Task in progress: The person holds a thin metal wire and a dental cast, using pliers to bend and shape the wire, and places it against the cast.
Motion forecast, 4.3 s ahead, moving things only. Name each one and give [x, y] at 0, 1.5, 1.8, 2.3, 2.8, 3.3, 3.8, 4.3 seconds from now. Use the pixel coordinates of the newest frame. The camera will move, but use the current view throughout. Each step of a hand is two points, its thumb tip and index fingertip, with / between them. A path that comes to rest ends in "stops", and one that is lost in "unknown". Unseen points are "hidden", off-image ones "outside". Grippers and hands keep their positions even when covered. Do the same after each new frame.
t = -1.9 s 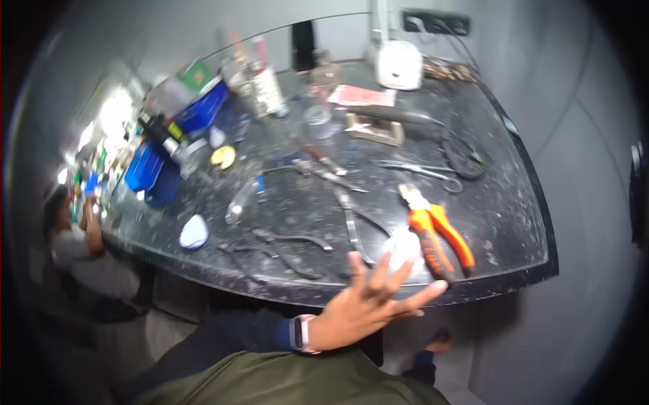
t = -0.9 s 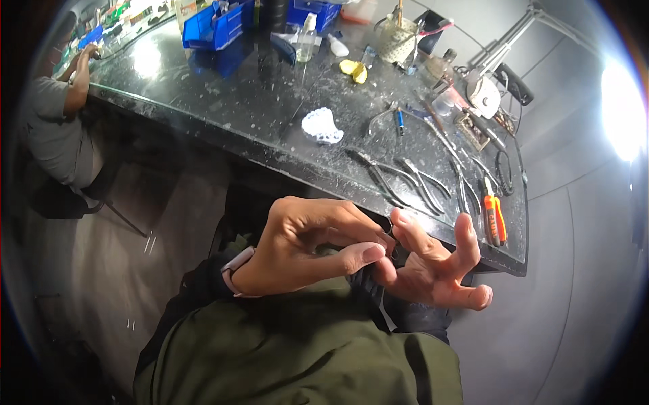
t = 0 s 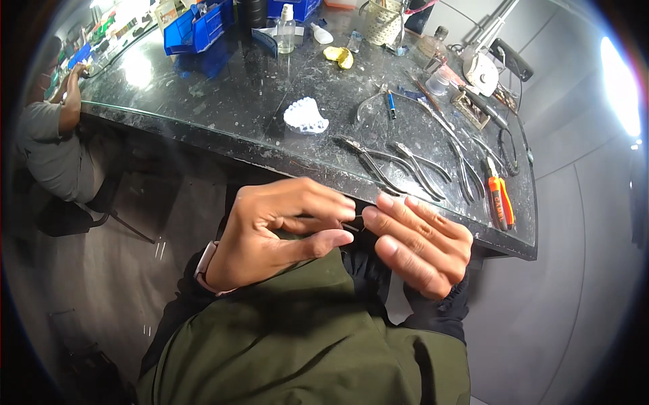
thin bent metal wire: [357, 221] [385, 254] [324, 207] [349, 222] [381, 241] [385, 249] [385, 265] [343, 203]
dark steel wide-handled pliers: [371, 161] [364, 260] [382, 169] [370, 166] stops
silver curved-handled pliers: [419, 167] [419, 167] [419, 167] [422, 160] [375, 261] [377, 263] [372, 268] [434, 179]
left hand: [338, 237]/[348, 210] [340, 278]/[334, 263] [322, 249]/[310, 231] [332, 254]/[326, 237] [353, 268]/[351, 251] [356, 274]/[353, 253] [355, 255]/[354, 260] [335, 219]/[322, 213]
right hand: [375, 244]/[375, 231] [359, 265]/[368, 253] [382, 172]/[393, 170] [427, 165]/[434, 164] [362, 264]/[374, 253] [355, 265]/[368, 249] [356, 276]/[377, 259] [428, 191]/[433, 193]

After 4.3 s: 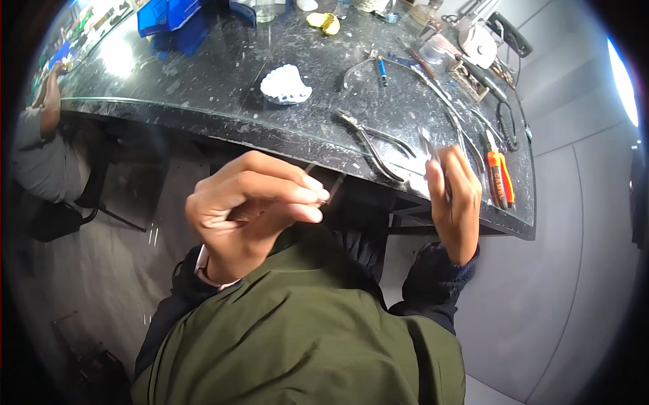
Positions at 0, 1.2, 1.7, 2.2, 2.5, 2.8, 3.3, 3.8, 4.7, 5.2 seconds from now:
thin bent metal wire: [327, 180] [379, 208] [378, 214] [385, 216] [384, 217] [382, 216] [377, 216] [346, 194] [359, 218] [370, 220]
silver curved-handled pliers: [433, 152] [407, 141] [407, 141] [407, 141] [407, 141] [407, 141] [407, 141] [407, 141] [456, 143] [345, 246]
slim silver pliers: [465, 142] [370, 212] [369, 221] [374, 219] [373, 219] [372, 221] [367, 218] [463, 143] stops
left hand: [318, 201]/[303, 193] [357, 261]/[337, 238] [358, 243]/[342, 241] [371, 243]/[361, 238] [369, 240]/[361, 231] [370, 245]/[364, 237] [363, 244]/[358, 241] [343, 239]/[328, 223] [340, 244]/[333, 227] [347, 265]/[337, 242]
right hand: [425, 165]/[431, 166] [331, 220]/[354, 194] [327, 211]/[351, 197] [334, 220]/[353, 190] [346, 225]/[362, 200] [330, 210]/[353, 189] [327, 207]/[344, 182] [458, 138]/[467, 147] [451, 145]/[456, 153] [335, 247]/[355, 221]

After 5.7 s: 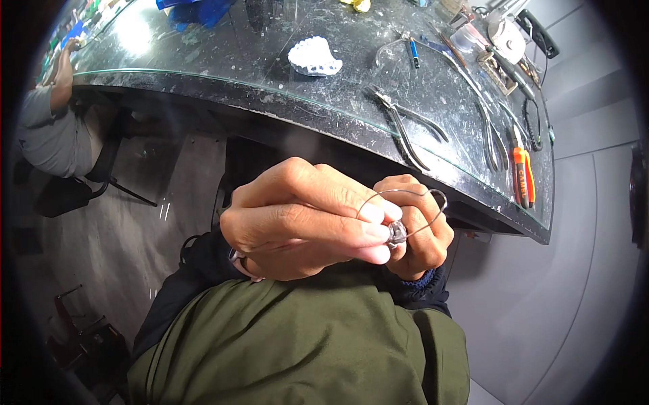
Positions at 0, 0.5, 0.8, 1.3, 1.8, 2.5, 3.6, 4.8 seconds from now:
thin bent metal wire: [406, 208] [414, 222] [405, 201] [395, 198] [379, 167] [399, 179] [415, 198] [365, 172]
silver curved-handled pliers: [398, 233] [392, 235] [405, 223] [463, 130] [453, 131] stops
slim silver pliers: [493, 137] [493, 137] [493, 137] [493, 137] [501, 130] [427, 205] [416, 211] [501, 146]
left hand: [379, 243]/[362, 236] [378, 218]/[379, 225] [377, 220]/[381, 214] [372, 206]/[376, 190] [370, 207]/[371, 190] [377, 221]/[384, 207] [391, 229]/[399, 219] [361, 215]/[359, 203]
right hand: [363, 242]/[385, 213] [361, 236]/[382, 214] [382, 229]/[395, 210] [453, 133]/[463, 134] [493, 138]/[499, 139] [370, 200]/[396, 171] [382, 212]/[398, 185] [446, 132]/[464, 132]

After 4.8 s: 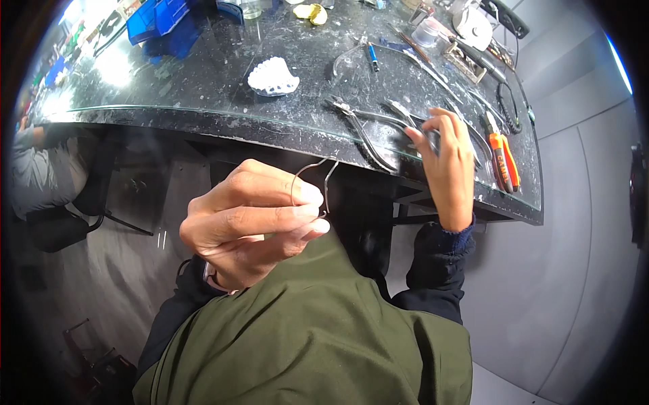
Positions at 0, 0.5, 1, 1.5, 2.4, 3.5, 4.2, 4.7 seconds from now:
thin bent metal wire: [315, 182] [344, 197] [372, 213] [382, 235] [374, 218] [350, 210] [360, 208] [360, 223]
silver curved-handled pliers: [418, 126] [455, 140] [366, 233] [368, 249] [445, 138] [417, 139] stops
slim silver pliers: [474, 137] [474, 137] [474, 137] [474, 137] [474, 137] [361, 216] [353, 228] [346, 237]
left hand: [319, 223]/[309, 213] [334, 242]/[324, 225] [345, 255]/[333, 234] [349, 253]/[346, 245] [324, 233]/[335, 236] [339, 250]/[325, 240] [348, 242]/[328, 245] [354, 248]/[331, 257]
right hand: [413, 130]/[432, 127] [439, 158]/[444, 153] [347, 240]/[368, 219] [345, 252]/[367, 232] [440, 144]/[447, 149] [334, 210]/[354, 196] [322, 196]/[340, 192] [313, 208]/[350, 207]

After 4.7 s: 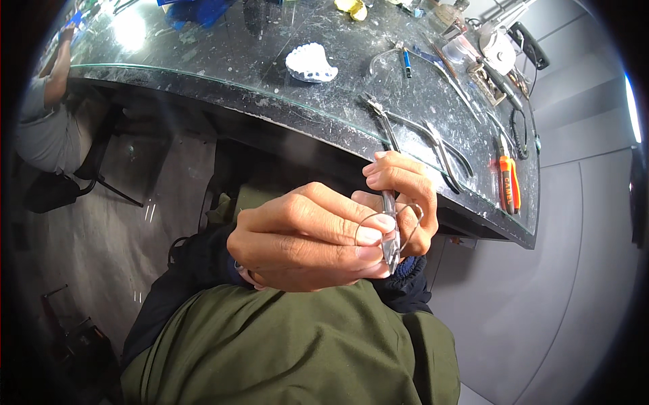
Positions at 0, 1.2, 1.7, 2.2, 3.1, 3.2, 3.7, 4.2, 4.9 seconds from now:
thin bent metal wire: [393, 223] [390, 225] [378, 206] [392, 194] [369, 174] [367, 172] [395, 140] [328, 218] [321, 203]
pale blue dental cast: [310, 63] [310, 63] [310, 63] [310, 63] [310, 63] [310, 63] [311, 64] [311, 167] [335, 220]
slim silver pliers: [390, 235] [382, 232] [381, 225] [392, 217] [487, 150] stops
left hand: [386, 247]/[374, 253] [387, 240]/[375, 257] [377, 235]/[376, 240] [379, 230]/[373, 227] [346, 194]/[346, 171] [347, 192]/[349, 169] [324, 83]/[301, 32] [322, 230]/[339, 117] [308, 170]/[367, 207]
right hand: [342, 202]/[380, 206] [344, 224]/[365, 200] [352, 235]/[368, 198] [361, 228]/[374, 196] [383, 180]/[395, 152] [378, 178]/[387, 155] [402, 149]/[411, 138] [356, 208]/[366, 190] [353, 195]/[355, 190]

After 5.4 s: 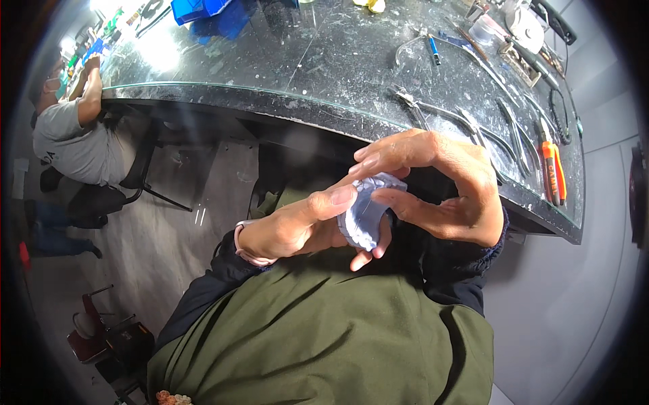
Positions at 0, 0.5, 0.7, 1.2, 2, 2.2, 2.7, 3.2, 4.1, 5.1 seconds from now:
thin bent metal wire: [357, 192] [338, 158] [336, 159] [343, 162] [345, 169] [356, 180] [361, 186] [349, 184] [334, 209] [313, 199]
pale blue dental cast: [367, 210] [341, 163] [339, 164] [348, 167] [355, 178] [363, 193] [371, 201] [361, 189] [338, 190] [316, 181]
left hand: [343, 174]/[402, 177] [305, 159]/[354, 99] [304, 162]/[356, 101] [308, 154]/[360, 112] [321, 172]/[368, 119] [330, 170]/[388, 141] [339, 179]/[388, 147] [327, 202]/[370, 119] [327, 287]/[312, 100] [271, 245]/[292, 94]
right hand: [380, 194]/[382, 157] [341, 225]/[448, 183] [336, 220]/[438, 175] [343, 209]/[435, 176] [359, 207]/[485, 161] [369, 172]/[490, 86] [368, 186]/[476, 68] [372, 239]/[500, 191] [358, 250]/[510, 171] [351, 245]/[496, 162]

